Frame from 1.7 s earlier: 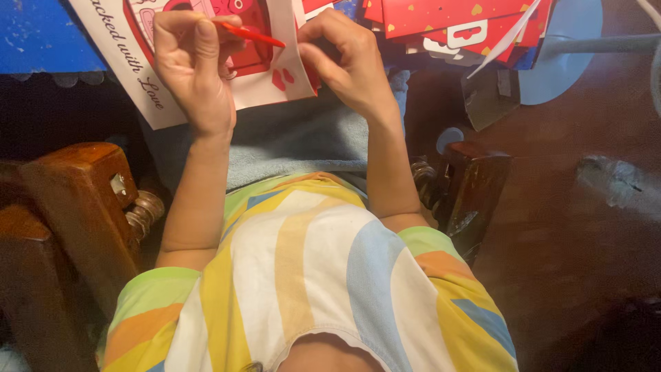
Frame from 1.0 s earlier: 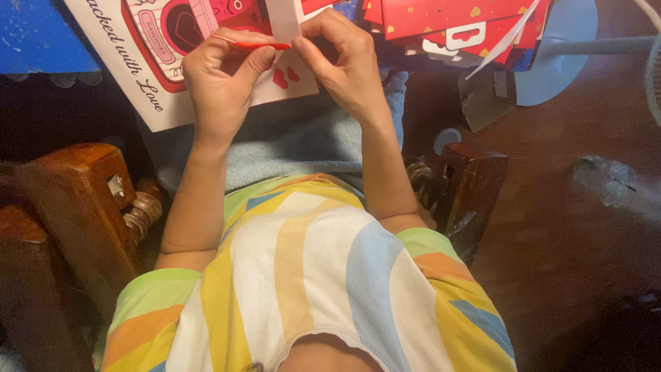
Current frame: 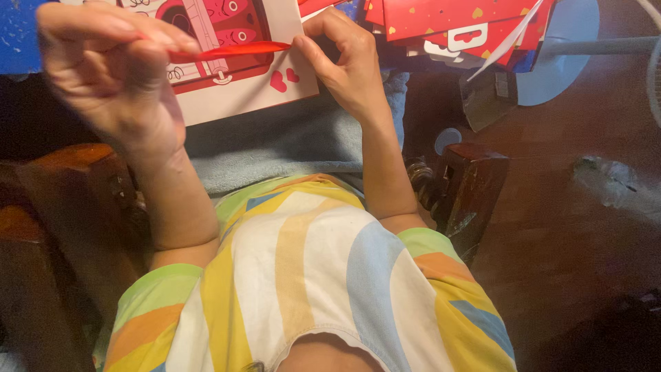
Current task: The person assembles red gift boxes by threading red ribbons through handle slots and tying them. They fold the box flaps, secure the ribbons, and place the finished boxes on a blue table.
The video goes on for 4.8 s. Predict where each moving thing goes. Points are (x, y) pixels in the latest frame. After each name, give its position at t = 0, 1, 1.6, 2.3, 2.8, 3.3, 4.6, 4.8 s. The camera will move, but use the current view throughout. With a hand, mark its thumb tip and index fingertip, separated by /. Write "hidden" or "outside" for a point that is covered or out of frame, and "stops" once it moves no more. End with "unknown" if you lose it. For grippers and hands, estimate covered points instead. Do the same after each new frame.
white "Packed with Love" gift bag: (201, 41) (193, 43) (194, 46) (195, 44) (191, 38) (205, 39) (166, 44) (172, 43)
red ribbon handle: (222, 52) (183, 79) (164, 84) (176, 86) (185, 86) (225, 83) (252, 81) (234, 90)
left hand: (153, 49)/(121, 32) (46, 41)/(51, 39) (4, 58)/(50, 77) unknown
right hand: (300, 40)/(305, 36) (302, 42)/(307, 40) (302, 44)/(307, 42) (303, 42)/(308, 40) (306, 19)/outside (293, 7)/outside (294, 15)/outside (294, 19)/outside

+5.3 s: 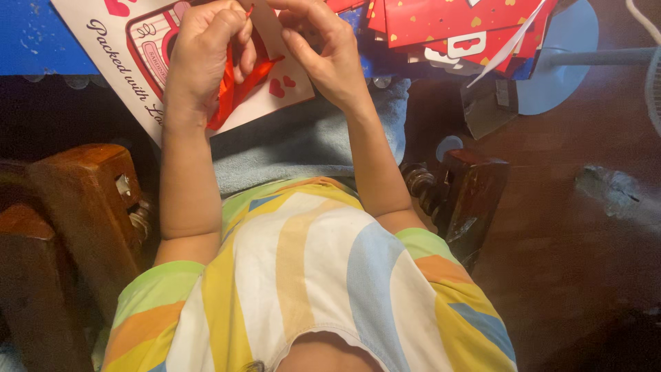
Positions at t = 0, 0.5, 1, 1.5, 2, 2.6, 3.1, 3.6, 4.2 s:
white "Packed with Love" gift bag: (170, 52) (166, 54) (171, 51) (203, 55) (211, 54) (213, 57) (189, 55) stops
red ribbon handle: (227, 95) (222, 106) (227, 104) (228, 73) (208, 33) (202, 25) (214, 68) (221, 65) (226, 44)
left hand: (239, 13)/(245, 42) (248, 31)/(249, 63) (254, 3)/(263, 41) (184, 40)/(212, 61) (111, 2)/outside (225, 45)/(227, 7) (273, 77)/(284, 71) (286, 72)/(278, 62) (279, 75)/(254, 12)
right hand: (289, 33)/(278, 4) (287, 66)/(274, 26) (282, 24)/(273, 1) (287, 11)/outside (290, 10)/outside (291, 10)/outside (293, 12)/outside stops

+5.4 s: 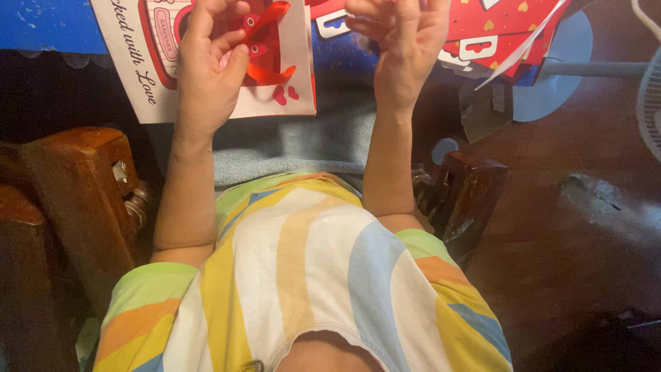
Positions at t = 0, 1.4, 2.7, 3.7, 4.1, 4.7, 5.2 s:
white "Packed with Love" gift bag: (186, 46) (190, 46) (187, 47) (235, 87) (295, 102) (243, 42) outside
red ribbon handle: (258, 52) (276, 21) (268, 17) (250, 92) (305, 122) (362, 61) hidden
left hand: (243, 45)/(235, 6) (278, 57)/(261, 62) (268, 54)/(244, 19) (205, 122)/(203, 90) (278, 170)/(291, 139) (292, 149)/(291, 138) (297, 122)/(301, 96)
right hand: outside (377, 11)/outside (437, 132)/(452, 83) (321, 128)/(306, 102) (347, 192)/(352, 64) (382, 34)/(376, 2) outside

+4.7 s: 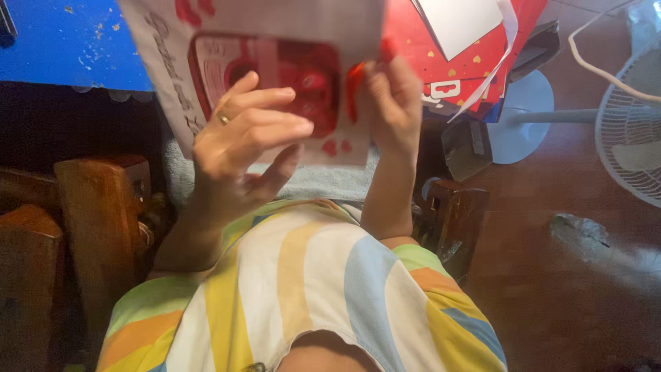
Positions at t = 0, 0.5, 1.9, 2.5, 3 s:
white "Packed with Love" gift bag: (263, 72) outside outside stops
red Valentine's gift bag with gold hearts: (444, 64) (444, 64) (430, 60) (421, 85) (441, 78)
left hand: (301, 142)/(302, 128) (305, 125)/(309, 102) (418, 92)/(416, 74) (374, 140)/(369, 136) (308, 86)/(299, 73)
right hand: (368, 68)/(363, 46) outside (416, 59)/(483, 13) (427, 58)/(477, 20) (499, 79)/(542, 24)

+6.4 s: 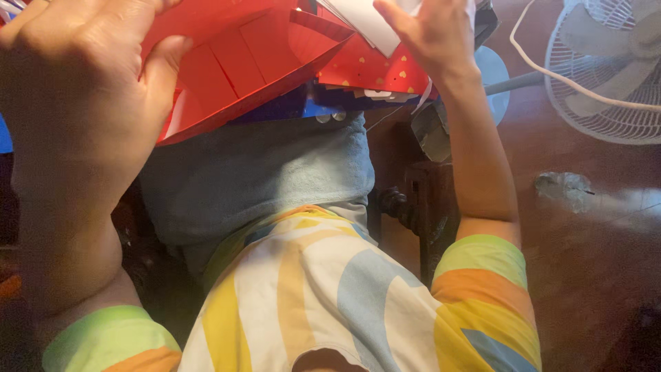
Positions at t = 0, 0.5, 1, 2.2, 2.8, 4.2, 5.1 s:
red Valentine's gift bag with gold hearts: (243, 67) (251, 69) (256, 86) (300, 129) (307, 106) (272, 80) (279, 88)
white cardboard insert: hidden hidden (256, 22) (298, 130) (281, 154) hidden hidden
left hand: (172, 68)/(140, 56) (188, 65)/(159, 56) (222, 82)/(186, 19) (214, 118)/(239, 64) (204, 115)/(230, 58) (248, 192)/(141, 67) (214, 93)/(232, 100)

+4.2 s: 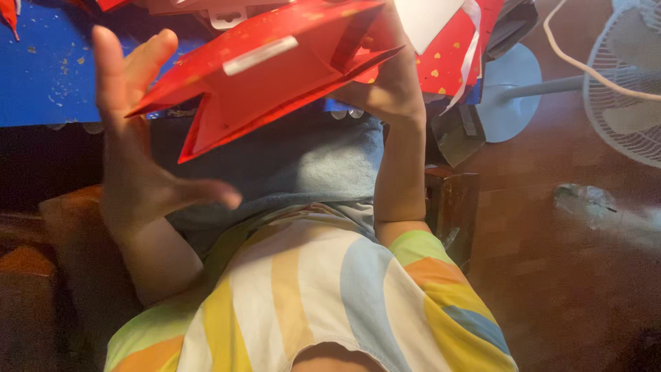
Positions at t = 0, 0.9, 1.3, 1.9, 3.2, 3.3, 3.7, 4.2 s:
red Valentine's gift bag with gold hearts: (274, 72) (280, 83) (279, 89) (280, 97) (281, 132) (280, 133) (286, 140) (276, 131)
left hand: (237, 200)/(110, 54) (206, 84)/(226, 93) (208, 90)/(229, 102) (201, 103)/(237, 88) (231, 124)/(247, 125) (235, 125)/(252, 125) (241, 128)/(258, 128) (234, 126)/(248, 120)
right hand: (329, 91)/(355, 13) (328, 77)/(320, 49) (326, 93)/(317, 71) (324, 98)/(308, 68) (338, 142)/(323, 112) (357, 145)/(335, 108) (319, 90)/(332, 27) (312, 77)/(318, 27)

